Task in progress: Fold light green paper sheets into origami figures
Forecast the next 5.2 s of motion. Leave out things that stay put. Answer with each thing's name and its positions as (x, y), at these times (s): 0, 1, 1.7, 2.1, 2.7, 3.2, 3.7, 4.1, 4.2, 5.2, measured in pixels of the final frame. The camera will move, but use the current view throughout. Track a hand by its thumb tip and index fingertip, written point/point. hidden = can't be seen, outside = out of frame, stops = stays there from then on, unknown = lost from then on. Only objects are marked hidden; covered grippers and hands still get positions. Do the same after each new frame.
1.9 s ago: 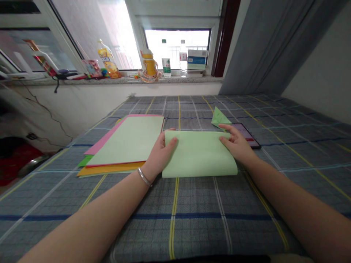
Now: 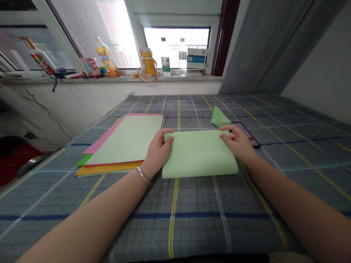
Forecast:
left hand: (174, 138)/(173, 133) (175, 143)/(178, 143) (183, 146)/(188, 145) (184, 148)/(189, 147) (197, 159)/(190, 149) (198, 163)/(198, 147) (198, 162)/(198, 148) (202, 177)/(199, 146) (201, 178)/(199, 147) (174, 184)/(181, 150)
right hand: (219, 136)/(219, 132) (214, 142)/(213, 141) (213, 143)/(212, 141) (210, 145)/(207, 144) (197, 164)/(206, 146) (199, 168)/(206, 142) (200, 169)/(196, 147) (205, 179)/(197, 145) (207, 180)/(198, 146) (220, 178)/(209, 146)

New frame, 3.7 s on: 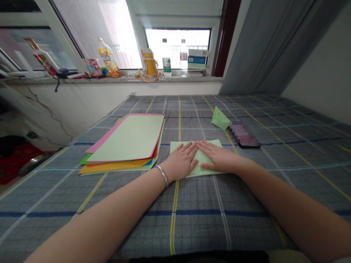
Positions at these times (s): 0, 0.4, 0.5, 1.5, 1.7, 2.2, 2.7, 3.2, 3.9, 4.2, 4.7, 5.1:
light green paper sheet: (199, 159) (200, 159) (200, 159) (199, 159) (199, 159) (199, 158) (200, 159) (196, 144) (195, 141) stops
left hand: (198, 161)/(199, 147) (203, 175)/(200, 146) (201, 177)/(200, 147) (175, 183)/(182, 149) (182, 183)/(185, 148) (174, 181)/(180, 149) (195, 185)/(201, 155) (199, 164)/(198, 162) (198, 157)/(194, 156) (199, 156)/(195, 156) (198, 156)/(195, 156) (194, 150)/(194, 150)
right hand: (200, 168)/(197, 146) (205, 178)/(198, 145) (208, 179)/(199, 145) (220, 177)/(209, 146) (220, 178)/(209, 146) (232, 178)/(215, 147) (208, 179)/(202, 148) (205, 161)/(203, 158) (201, 154)/(202, 156) (202, 155)/(202, 156) (202, 153)/(203, 155) (216, 147)/(215, 149)

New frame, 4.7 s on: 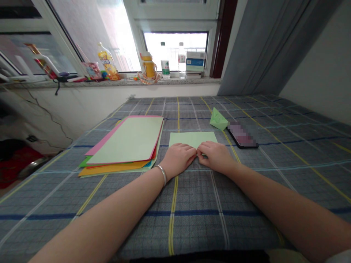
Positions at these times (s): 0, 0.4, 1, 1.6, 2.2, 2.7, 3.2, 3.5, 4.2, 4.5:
left hand: (196, 156)/(193, 156) (193, 151)/(193, 151) (188, 149)/(189, 150) (197, 156)/(193, 156) (190, 153)/(187, 154) (178, 148)/(176, 149) (170, 154)/(169, 155) (167, 157)/(165, 159) (181, 160)/(180, 146) (174, 152)/(179, 146)
right hand: (201, 154)/(201, 156) (214, 148)/(213, 150) (215, 146)/(215, 142) (200, 155)/(202, 157) (209, 153)/(209, 155) (218, 149)/(217, 150) (218, 154)/(215, 155) (218, 156)/(215, 157) (229, 147)/(216, 145) (225, 147)/(218, 146)

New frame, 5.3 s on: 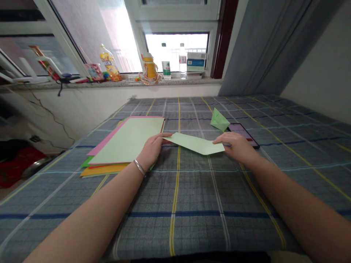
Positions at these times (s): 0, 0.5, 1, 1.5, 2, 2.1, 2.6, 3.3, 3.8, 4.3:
light green paper sheet: (196, 144) (189, 148) (195, 149) (199, 149) (204, 141) (206, 140) (201, 145) (198, 149) stops
left hand: (164, 138)/(173, 136) (174, 140)/(167, 125) (187, 142)/(190, 135) (190, 146)/(189, 142) (189, 148)/(191, 148) (189, 148)/(191, 149) (191, 147)/(185, 147) (189, 143)/(189, 137) (185, 140)/(186, 134) (180, 137)/(177, 132)
right hand: (222, 145)/(213, 145) (211, 151)/(208, 151) (206, 147)/(208, 149) (207, 143)/(207, 145) (215, 137)/(215, 140) (218, 135)/(217, 139) (211, 140)/(212, 142) (208, 142)/(209, 139) (210, 141)/(213, 131) (208, 142)/(211, 131)

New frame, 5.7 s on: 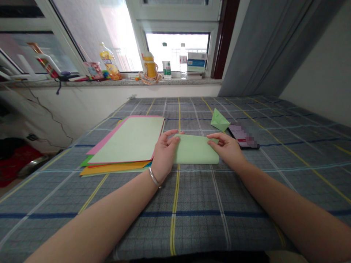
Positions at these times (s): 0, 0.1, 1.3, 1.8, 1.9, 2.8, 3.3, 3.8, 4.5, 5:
light green paper sheet: (195, 150) (195, 150) (196, 151) (198, 152) (198, 153) (198, 155) (198, 157) (196, 157) (200, 157) (199, 158)
left hand: (182, 137)/(178, 133) (182, 138)/(180, 134) (180, 137)/(180, 136) (183, 140)/(183, 140) (183, 141)/(183, 141) (182, 147)/(183, 148) (186, 149)/(190, 151) (189, 153)/(189, 153) (198, 164)/(196, 149) (198, 169)/(196, 149)
right hand: (208, 142)/(206, 138) (209, 142)/(207, 137) (208, 142)/(206, 136) (210, 140)/(208, 138) (210, 141)/(208, 139) (209, 146)/(202, 146) (205, 155)/(200, 147) (199, 158)/(200, 149) (197, 167)/(200, 148) (200, 170)/(200, 146)

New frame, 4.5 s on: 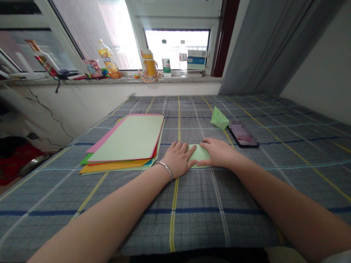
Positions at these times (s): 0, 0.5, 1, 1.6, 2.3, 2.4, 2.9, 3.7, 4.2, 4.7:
light green paper sheet: (199, 155) (199, 156) (198, 156) (197, 156) (197, 156) (197, 155) (198, 156) (195, 149) (195, 147) (198, 147)
left hand: (197, 161)/(196, 147) (198, 167)/(195, 147) (186, 168)/(191, 149) (178, 170)/(184, 147) (186, 168)/(182, 147) (189, 167)/(184, 146) (197, 168)/(195, 148) (193, 163)/(194, 160) (197, 157)/(195, 157) (191, 151)/(192, 151)
right hand: (197, 165)/(200, 146) (200, 168)/(200, 144) (207, 169)/(201, 142) (216, 168)/(211, 141) (212, 168)/(205, 146) (208, 168)/(202, 147) (200, 170)/(195, 148) (202, 161)/(202, 161) (202, 155)/(202, 158) (208, 151)/(209, 153)

